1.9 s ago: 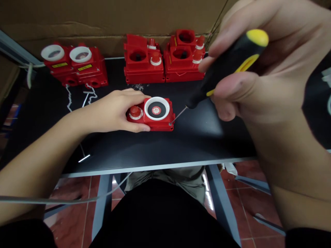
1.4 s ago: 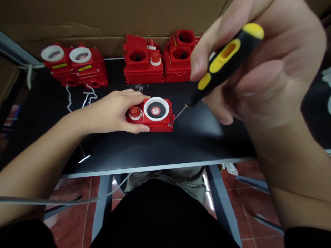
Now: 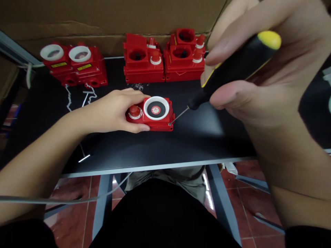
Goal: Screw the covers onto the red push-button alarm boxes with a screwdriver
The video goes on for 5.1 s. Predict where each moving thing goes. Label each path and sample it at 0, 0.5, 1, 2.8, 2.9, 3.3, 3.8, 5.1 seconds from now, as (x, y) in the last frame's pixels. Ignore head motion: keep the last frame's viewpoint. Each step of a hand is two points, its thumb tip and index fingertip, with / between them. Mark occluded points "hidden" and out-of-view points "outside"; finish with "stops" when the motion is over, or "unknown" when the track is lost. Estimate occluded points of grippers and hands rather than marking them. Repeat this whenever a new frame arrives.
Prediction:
black and yellow screwdriver: (232, 72) (228, 73) (235, 78) (226, 70) (226, 66) (236, 70) (226, 63) hidden
left hand: (151, 129)/(152, 110) (151, 129)/(152, 111) (150, 129)/(153, 110) (150, 128)/(147, 107) (150, 128)/(146, 108) (149, 129)/(145, 109) (149, 129)/(141, 110) (148, 130)/(141, 109)

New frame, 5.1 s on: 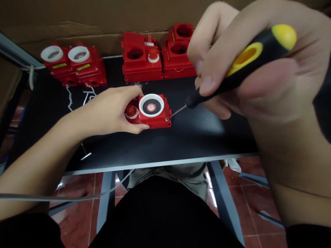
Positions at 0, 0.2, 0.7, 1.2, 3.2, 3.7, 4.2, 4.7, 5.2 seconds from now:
black and yellow screwdriver: hidden hidden (226, 58) (232, 53) hidden (195, 87) (192, 72) (220, 38) (204, 42)
red alarm box with white ring: (148, 112) (148, 112) (148, 112) (148, 112) (152, 103) (151, 104) (153, 107) (151, 108) (150, 110)
small silver screw: hidden hidden hidden hidden hidden hidden (168, 118) (168, 117) (162, 114)
left hand: (147, 128)/(140, 108) (148, 127)/(139, 108) (147, 126)/(140, 107) (146, 125)/(139, 107) (147, 117)/(145, 85) (141, 116)/(146, 89) (152, 127)/(149, 86) (150, 104)/(147, 88) (148, 105)/(146, 93)

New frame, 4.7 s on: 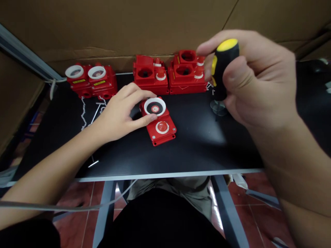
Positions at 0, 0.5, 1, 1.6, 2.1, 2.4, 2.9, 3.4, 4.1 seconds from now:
black and yellow screwdriver: (221, 74) (209, 79) (206, 85) (214, 95) (207, 99) (210, 100) (221, 112) (220, 110) (214, 97)
red alarm box with white ring: (158, 121) (157, 122) (157, 122) (158, 121) (159, 121) (165, 127) (166, 126) (165, 125) (163, 122)
small silver screw: (174, 130) (172, 129) (171, 129) (170, 130) (167, 130) (173, 138) (173, 138) (172, 140) (172, 135)
left hand: (157, 117)/(155, 102) (156, 118)/(154, 106) (157, 118)/(156, 105) (161, 119)/(157, 104) (165, 118)/(154, 102) (167, 138)/(166, 106) (164, 153)/(171, 104) (162, 148)/(172, 103) (159, 141)/(170, 100)
right hand: (225, 66)/(199, 53) (215, 68)/(203, 58) (204, 82)/(192, 72) (182, 76)/(180, 27) (200, 104)/(200, 88) (217, 117)/(204, 84) (207, 136)/(207, 101) (209, 122)/(204, 93) (202, 110)/(212, 87)

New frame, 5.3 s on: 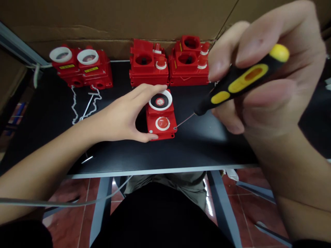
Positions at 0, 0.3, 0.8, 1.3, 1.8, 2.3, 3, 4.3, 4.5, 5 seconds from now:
black and yellow screwdriver: (232, 84) (236, 89) (233, 91) (236, 79) (230, 76) (230, 85) hidden (240, 90) (237, 81) hidden
left hand: (158, 140)/(170, 90) (159, 141)/(169, 90) (158, 142)/(169, 85) (158, 142)/(159, 103) (159, 142)/(167, 102) (160, 140)/(163, 105) (158, 138)/(164, 105) (157, 139)/(164, 103) (157, 139)/(166, 102) (157, 139)/(163, 103)

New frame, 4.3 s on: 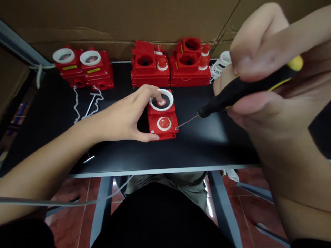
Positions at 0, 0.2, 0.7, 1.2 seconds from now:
black and yellow screwdriver: (241, 91) (238, 82) hidden (244, 87)
right hand: (227, 95)/(226, 65) (241, 115)/(230, 61) unknown

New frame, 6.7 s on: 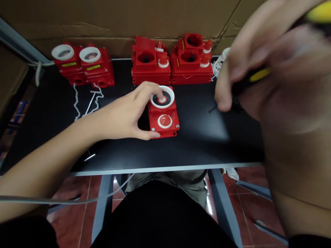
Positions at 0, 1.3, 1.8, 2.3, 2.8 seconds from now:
black and yellow screwdriver: (261, 72) (245, 55) (243, 56) (239, 58) (232, 62)
left hand: (158, 135)/(165, 101) (155, 133)/(163, 95) (150, 134)/(162, 95) (146, 118)/(153, 96) (151, 126)/(147, 109)

